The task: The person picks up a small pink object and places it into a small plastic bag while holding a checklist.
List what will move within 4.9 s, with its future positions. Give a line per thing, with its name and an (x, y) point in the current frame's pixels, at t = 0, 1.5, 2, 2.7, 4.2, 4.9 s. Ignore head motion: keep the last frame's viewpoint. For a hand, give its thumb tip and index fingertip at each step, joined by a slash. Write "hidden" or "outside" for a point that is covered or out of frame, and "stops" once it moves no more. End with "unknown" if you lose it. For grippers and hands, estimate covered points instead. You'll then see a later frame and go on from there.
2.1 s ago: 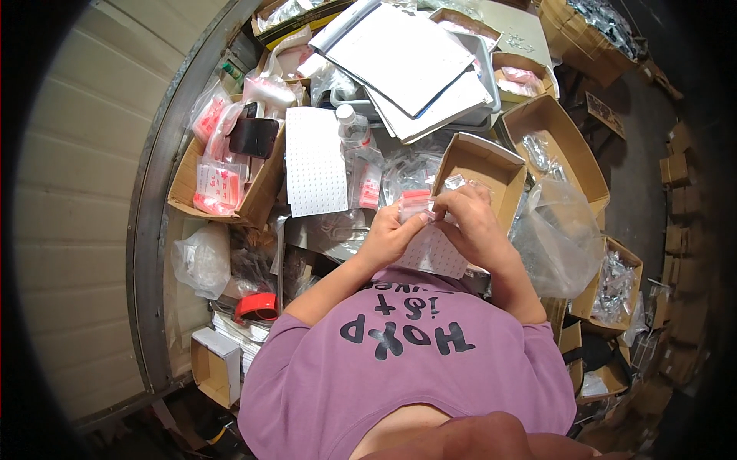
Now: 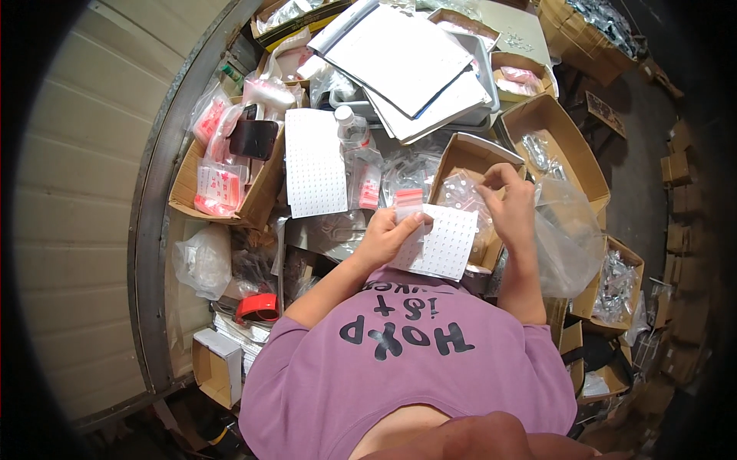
stack of small red-striped zip bags: (408, 205) (426, 216) (423, 212) (413, 208) (413, 205) (423, 215)
small clear zip bag: hidden hidden (431, 215) (429, 220) (463, 189) hidden
left hand: (422, 218)/(431, 224) (433, 233)/(440, 228) (433, 227)/(441, 219) (432, 222)/(436, 213) (425, 218)/(434, 221) (435, 233)/(440, 224)
right hand: (480, 191)/(484, 180) (435, 211)/(448, 187) (439, 210)/(445, 188) (450, 210)/(456, 186) (477, 185)/(481, 172) (435, 211)/(442, 198)

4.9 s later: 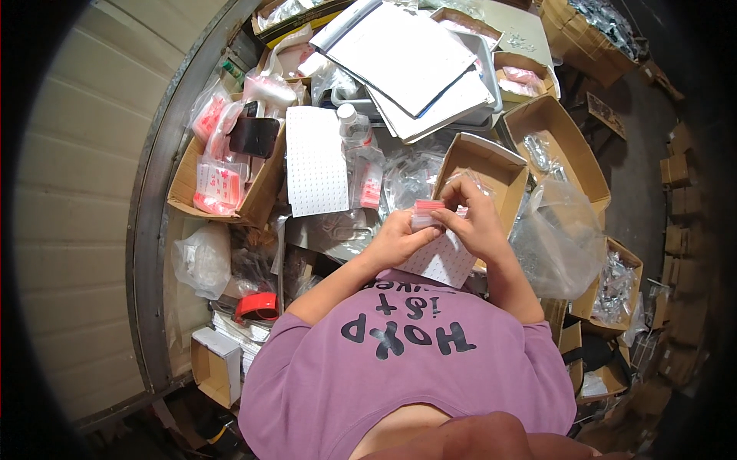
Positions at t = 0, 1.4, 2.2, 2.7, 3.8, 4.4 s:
stack of small red-striped zip bags: (426, 215) (438, 245) (422, 211) (428, 211) (421, 208) (415, 207)
left hand: (438, 233)/(442, 224) (433, 251)/(447, 238) (433, 225)/(438, 219) (437, 232)/(442, 225) (438, 223)/(441, 214) (430, 219)/(436, 211)
right hand: (438, 211)/(446, 198) (443, 227)/(441, 214) (453, 212)/(449, 198) (442, 213)/(448, 191) (450, 209)/(458, 189) (455, 207)/(462, 187)

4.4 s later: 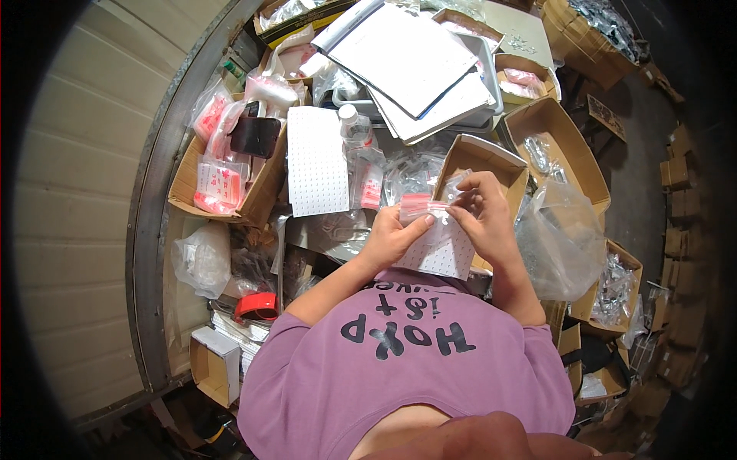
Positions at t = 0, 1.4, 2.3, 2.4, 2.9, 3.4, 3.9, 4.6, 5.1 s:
stack of small red-striped zip bags: (415, 208) (415, 210) (414, 211) (418, 213) (438, 247) (429, 225) (420, 206) (417, 207) (409, 210)
small clear zip bag: hidden hidden hidden hidden hidden hidden hidden (429, 222) (465, 202)
left hand: (430, 220)/(436, 213) (429, 221)/(436, 213) (429, 221)/(437, 214) (430, 225)/(438, 218) (429, 250)/(446, 236) (431, 237)/(442, 226) (427, 211)/(436, 225) (425, 213)/(437, 219) (418, 217)/(428, 220)
right hand: (455, 209)/(462, 189) (444, 211)/(454, 192) (439, 214)/(445, 204) (441, 214)/(447, 203) (448, 221)/(449, 206) (451, 216)/(456, 208) (439, 214)/(444, 204) (445, 209)/(451, 195) (472, 207)/(477, 189)

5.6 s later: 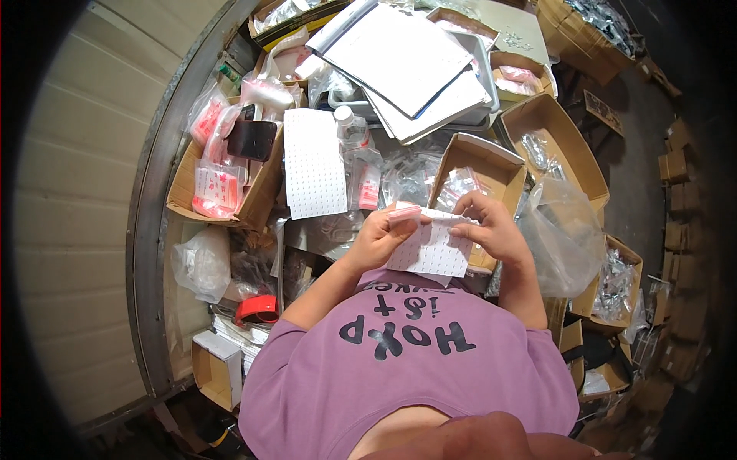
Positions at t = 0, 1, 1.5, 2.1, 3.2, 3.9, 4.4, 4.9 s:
stack of small red-striped zip bags: (403, 215) (416, 204) (421, 208) (420, 209) stops
small clear zip bag: hidden hidden hidden (432, 219) (427, 221) (431, 224) (431, 225) (455, 199)
left hand: (414, 225)/(425, 220) (422, 207)/(433, 219) (424, 222)/(432, 227) stops
right hand: (452, 230)/(455, 216) (448, 219)/(448, 204) (438, 212)/(441, 191) (440, 206)/(452, 177) (440, 210)/(443, 195) (448, 208)/(453, 188) (448, 214)/(453, 207) (465, 196)/(471, 184)

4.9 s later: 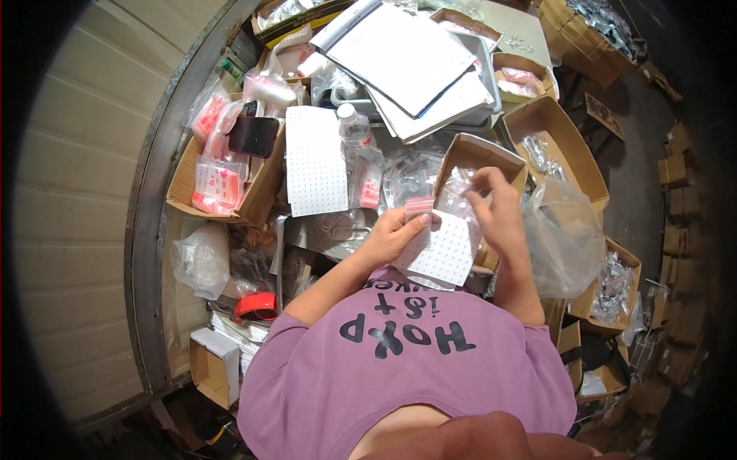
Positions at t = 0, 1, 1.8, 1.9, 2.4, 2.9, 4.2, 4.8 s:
small clear zip bag: (457, 199) (462, 185) hidden hidden hidden hidden hidden hidden
right hand: (467, 195)/(473, 184) (450, 233)/(452, 215) (458, 225)/(459, 218) (457, 226)/(457, 218) (445, 218)/(443, 202) (445, 209)/(452, 188) (447, 207)/(456, 188) (442, 219)/(445, 209)

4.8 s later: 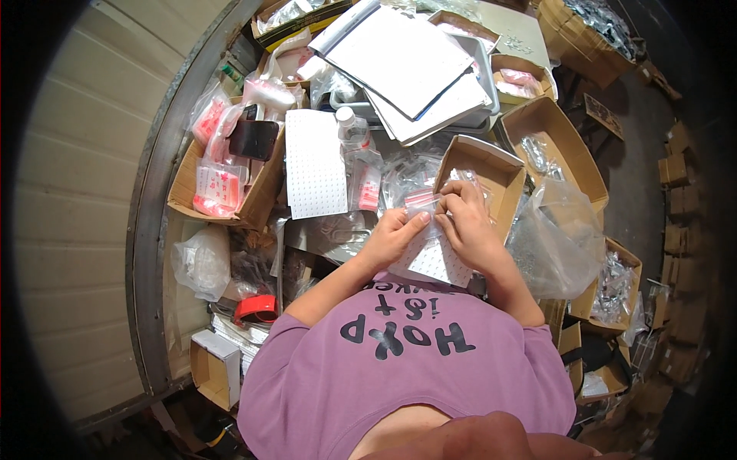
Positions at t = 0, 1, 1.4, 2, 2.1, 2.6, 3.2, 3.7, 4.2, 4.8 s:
stack of small red-striped zip bags: (419, 207) (434, 242) (429, 227) (426, 218) (422, 212) (424, 217) (420, 213) (420, 212) (417, 212) (413, 207)
left hand: (426, 219)/(434, 225) (433, 254)/(447, 239) (433, 241)/(441, 233) (432, 230)/(441, 224) (429, 226)/(438, 223) (434, 231)/(442, 221) (431, 227)/(438, 221) (432, 225)/(440, 219) (431, 222)/(437, 220) (424, 213)/(430, 224)
right hand: (439, 220)/(443, 210) (449, 231)/(444, 220) (456, 226)/(453, 216) (454, 217)/(451, 194) (454, 216)/(452, 191) (446, 207)/(453, 181) (443, 210)/(451, 181) (447, 209)/(458, 178) (445, 212)/(452, 184) (438, 221)/(440, 201)

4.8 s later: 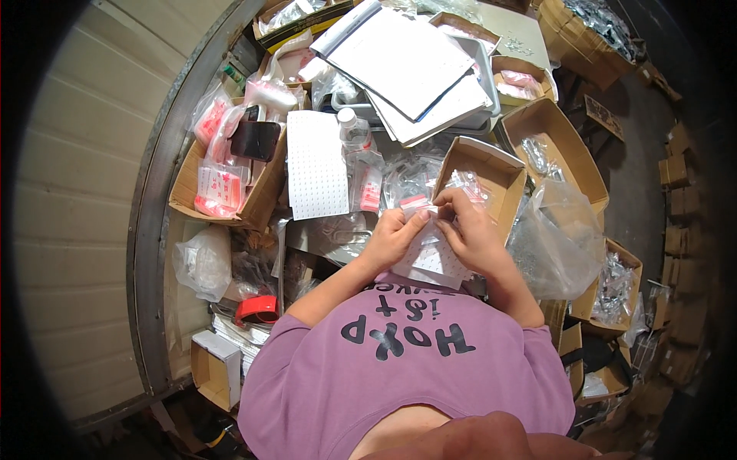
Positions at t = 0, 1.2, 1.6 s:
stack of small red-striped zip bags: (415, 208) (423, 220) (425, 218)
left hand: (425, 214)/(431, 225) (433, 231)/(439, 224) (433, 228)/(444, 219)

